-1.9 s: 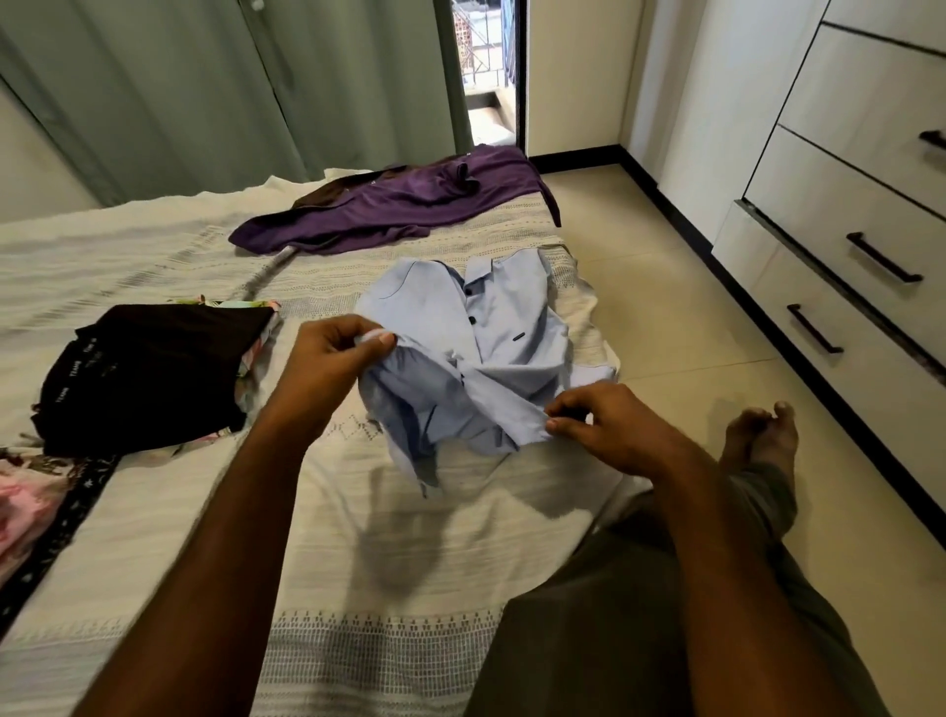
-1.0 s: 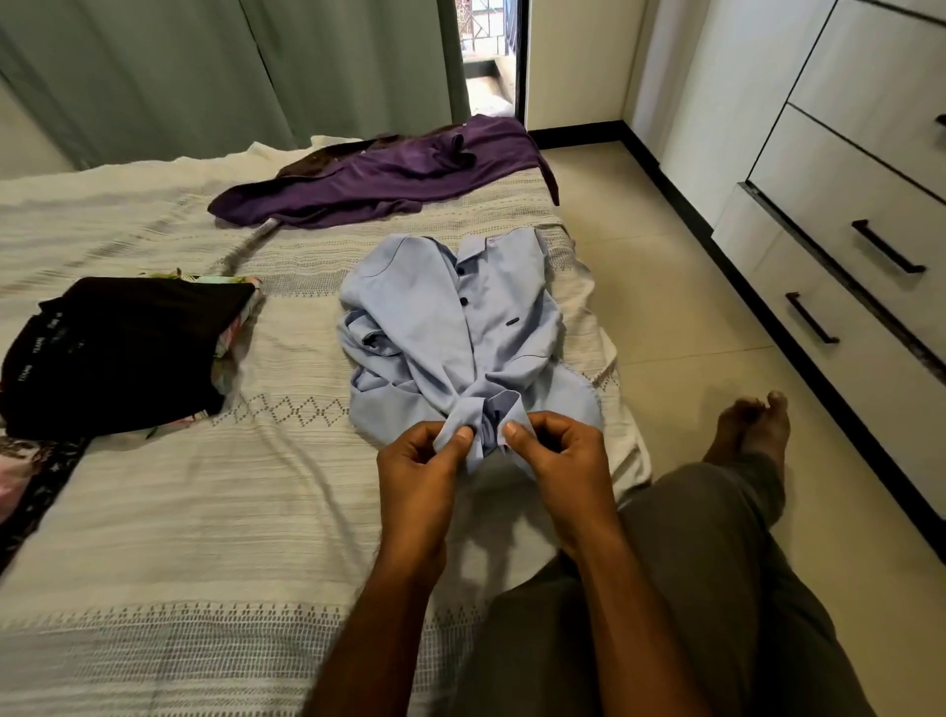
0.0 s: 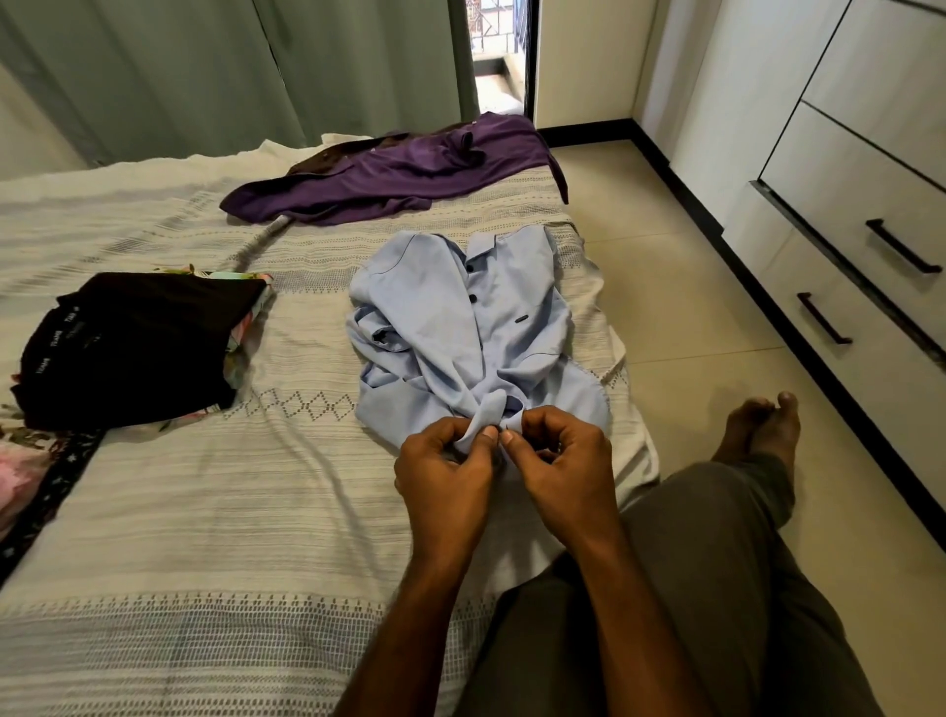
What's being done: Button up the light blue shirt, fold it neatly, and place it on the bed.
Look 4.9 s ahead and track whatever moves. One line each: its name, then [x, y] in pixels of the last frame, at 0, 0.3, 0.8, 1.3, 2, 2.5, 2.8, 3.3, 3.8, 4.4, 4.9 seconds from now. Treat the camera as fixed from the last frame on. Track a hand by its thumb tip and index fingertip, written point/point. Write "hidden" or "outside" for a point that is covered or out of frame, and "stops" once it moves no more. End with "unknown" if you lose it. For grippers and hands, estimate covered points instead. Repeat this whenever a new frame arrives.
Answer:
left hand: [489, 425]/[494, 438] [488, 424]/[491, 443] [480, 424]/[485, 442] [480, 435]/[484, 445] [484, 434]/[501, 430] [472, 421]/[475, 422] [469, 419]/[476, 422] [489, 426]/[499, 431] [484, 429]/[502, 429] [491, 429]/[501, 448] [479, 412]/[488, 438]
right hand: [503, 431]/[509, 437] [505, 431]/[501, 436] [507, 436]/[490, 424] [490, 440]/[488, 417] [493, 433]/[496, 414] [491, 429]/[491, 420] [489, 429]/[488, 422] [495, 433]/[494, 413] [503, 435]/[500, 427] [498, 445]/[506, 441] [498, 428]/[496, 416]

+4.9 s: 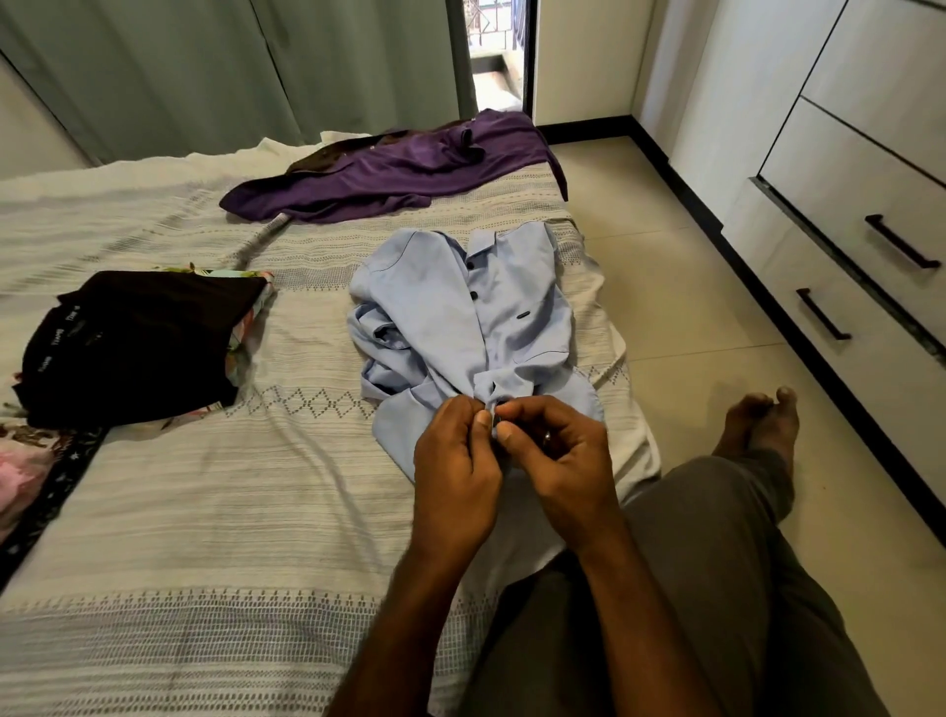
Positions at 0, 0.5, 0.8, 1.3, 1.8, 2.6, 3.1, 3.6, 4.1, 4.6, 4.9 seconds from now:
light blue button-up shirt: [475, 346] [474, 346] [475, 344] [472, 353] [477, 363] [475, 314] [474, 348] [474, 340] [474, 342] stops
left hand: [481, 408]/[490, 434] [497, 402]/[512, 417] [480, 400]/[496, 428] [500, 462]/[495, 441] [444, 459]/[447, 454] [484, 296]/[468, 339] [499, 418]/[507, 408] [506, 412]/[511, 414] [507, 416]/[514, 428] [496, 419]/[504, 428] [497, 433]/[509, 426]
right hand: [500, 424]/[498, 411] [516, 416]/[515, 403] [500, 439]/[521, 402] [545, 401]/[546, 395] [590, 406]/[601, 411] [537, 318]/[539, 329] [538, 413]/[534, 412] [519, 424]/[523, 426] [519, 422]/[522, 417] [511, 429]/[505, 425] [518, 440]/[513, 425]

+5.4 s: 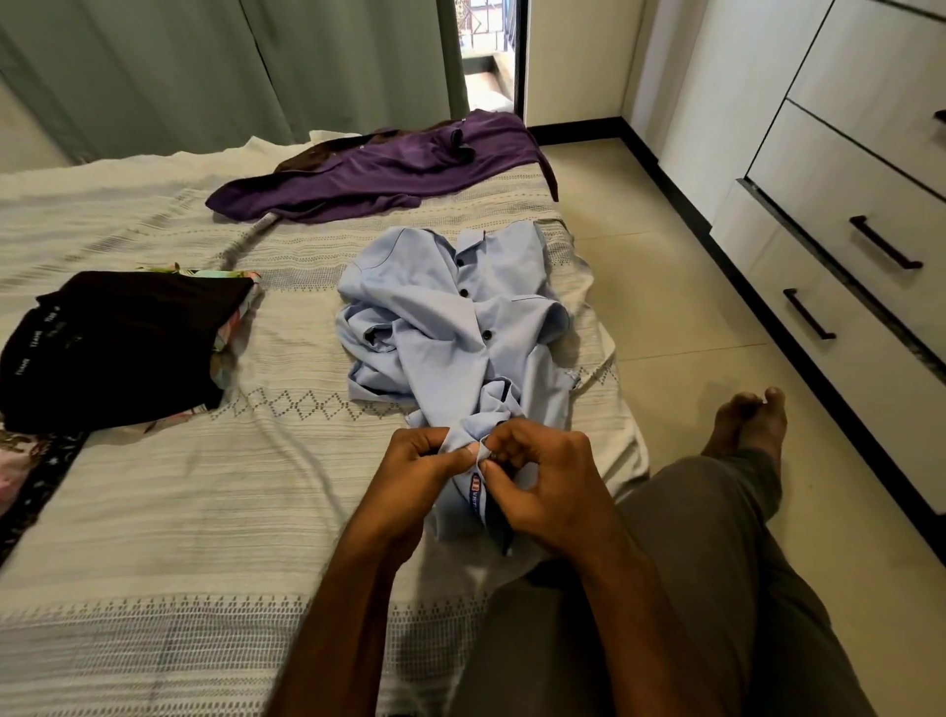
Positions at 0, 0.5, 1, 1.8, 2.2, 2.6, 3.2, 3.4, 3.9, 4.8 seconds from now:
light blue button-up shirt: [458, 353] [462, 351] [462, 351] [463, 348] [466, 357] [468, 371] [466, 394] [458, 414] [465, 430] [437, 407]
left hand: [479, 449]/[497, 449] [495, 447]/[497, 452] [482, 425]/[490, 457] [448, 397]/[472, 408] [497, 449]/[483, 416] [524, 556]/[508, 549] [473, 429]/[475, 402] [468, 502]/[475, 489] [543, 394]/[507, 403] [342, 149]/[376, 180]
right hand: [485, 462]/[488, 448] [490, 454]/[495, 448] [492, 447]/[496, 438] [503, 446]/[512, 419] [542, 412]/[538, 416] [513, 405]/[522, 387] [538, 405]/[532, 389] [486, 397]/[489, 356] [506, 454]/[518, 467] [487, 373]/[472, 400]

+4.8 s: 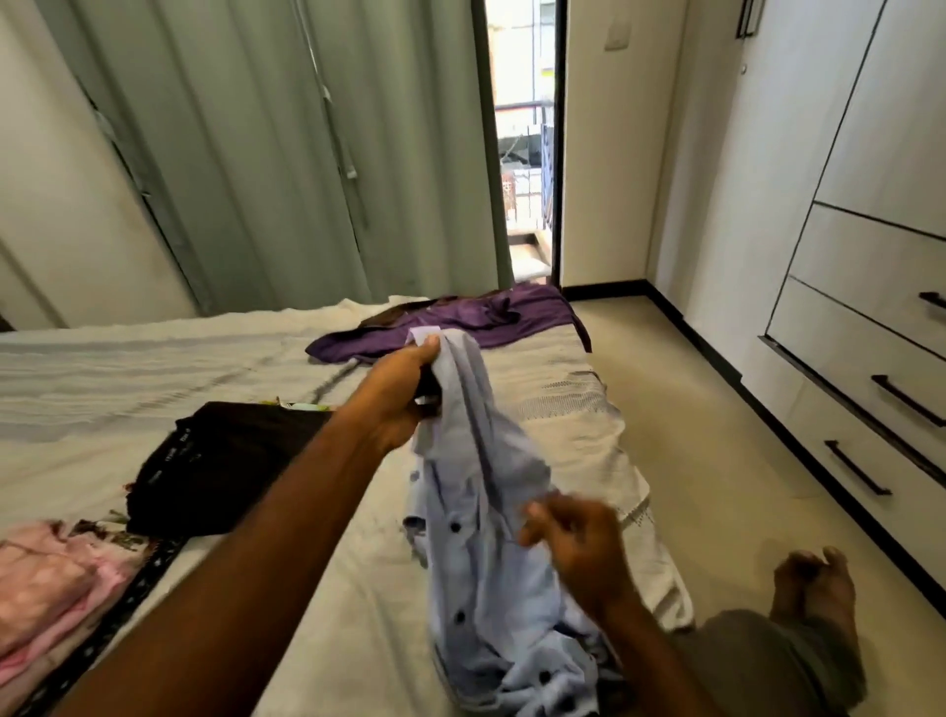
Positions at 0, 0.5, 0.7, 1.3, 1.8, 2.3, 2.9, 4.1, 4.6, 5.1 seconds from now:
light blue button-up shirt: [488, 532] [414, 353] [448, 308] [453, 264] [478, 173] [527, 153] [465, 228] [244, 15] [411, 536] [444, 491]
left hand: [434, 335]/[452, 352] [404, 115]/[418, 125] [353, 117]/[346, 69] [384, 1]/outside outside outside outside unknown
right hand: [532, 504]/[519, 527] [483, 203]/[473, 216] outside/[504, 11] outside outside outside outside unknown

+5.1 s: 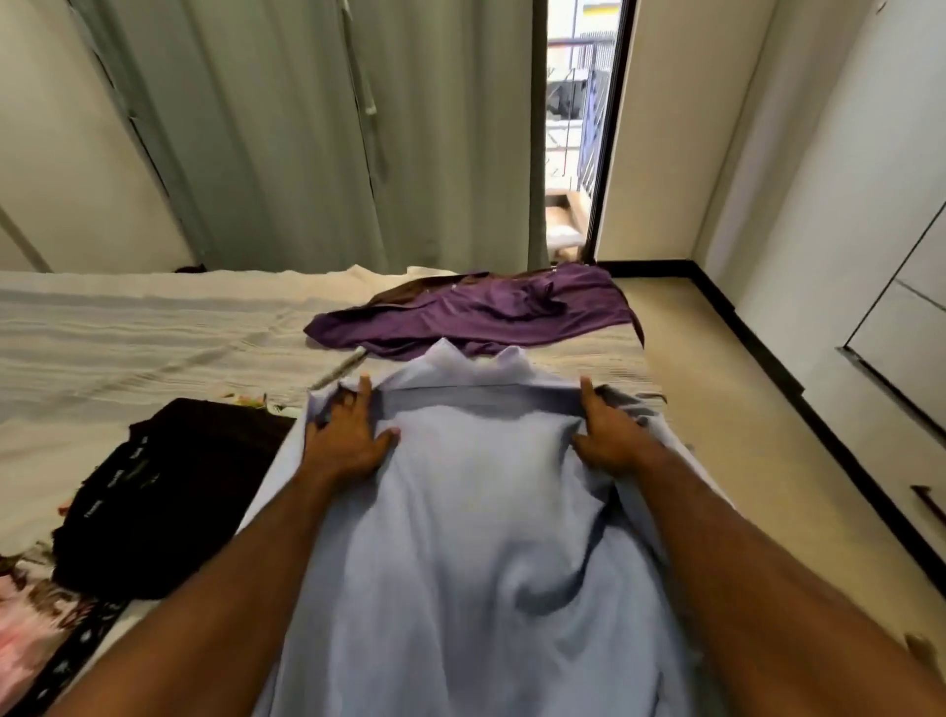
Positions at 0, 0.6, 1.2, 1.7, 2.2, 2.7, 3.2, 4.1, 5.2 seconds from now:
light blue button-up shirt: [473, 562] [481, 547] [494, 579] [498, 582] [522, 603] [489, 617] [484, 665] [512, 687] outside
left hand: [397, 422]/[357, 368] [431, 434]/[417, 406] [598, 489]/[592, 445] [607, 498]/[600, 439] [646, 488]/[626, 473] [676, 521]/[654, 492] outside/[745, 666] outside/[728, 715] outside
right hand: [569, 428]/[585, 371] [568, 427]/[568, 407] [689, 483]/[696, 480] [629, 576]/[660, 580] [755, 572]/[739, 577] outside/[752, 708] outside outside outside

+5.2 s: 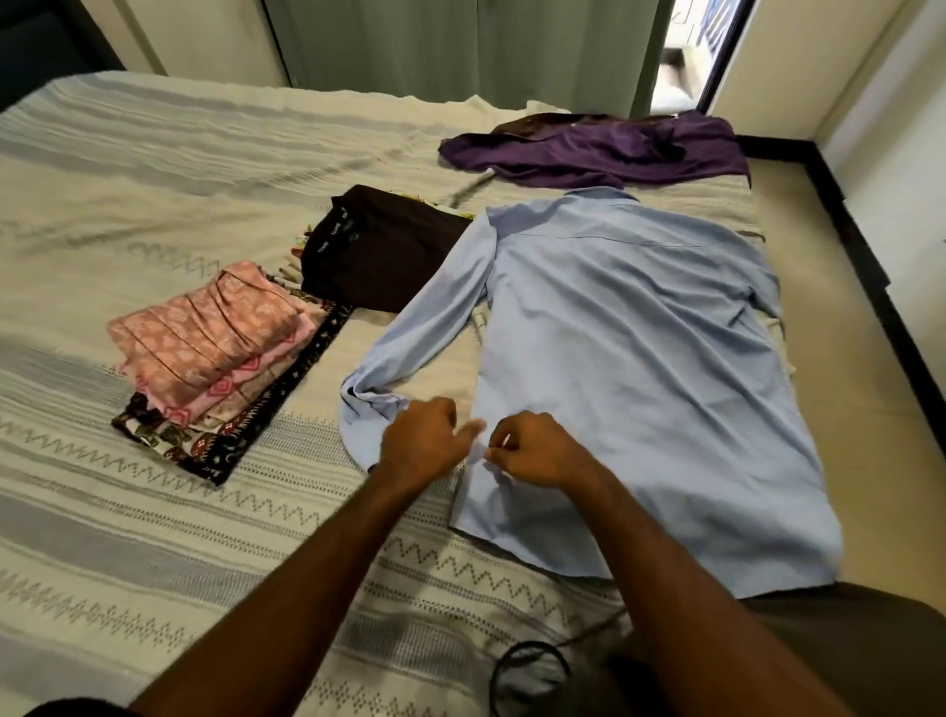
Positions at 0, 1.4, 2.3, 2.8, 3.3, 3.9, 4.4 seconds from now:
light blue button-up shirt: [628, 384] [633, 408] [611, 411] [614, 347] [607, 342] [605, 352] [582, 356]
left hand: [480, 420]/[451, 422] [476, 468]/[471, 478] [502, 405]/[474, 402] [484, 250]/[450, 233] [415, 212]/[413, 216] [353, 374]/[338, 380] [321, 316]/[310, 314]
right hand: [486, 456]/[491, 452] [797, 515]/[810, 522] [724, 436]/[739, 415] [565, 319]/[557, 312] [481, 326]/[483, 330] [391, 382]/[390, 345] [322, 354]/[321, 327]

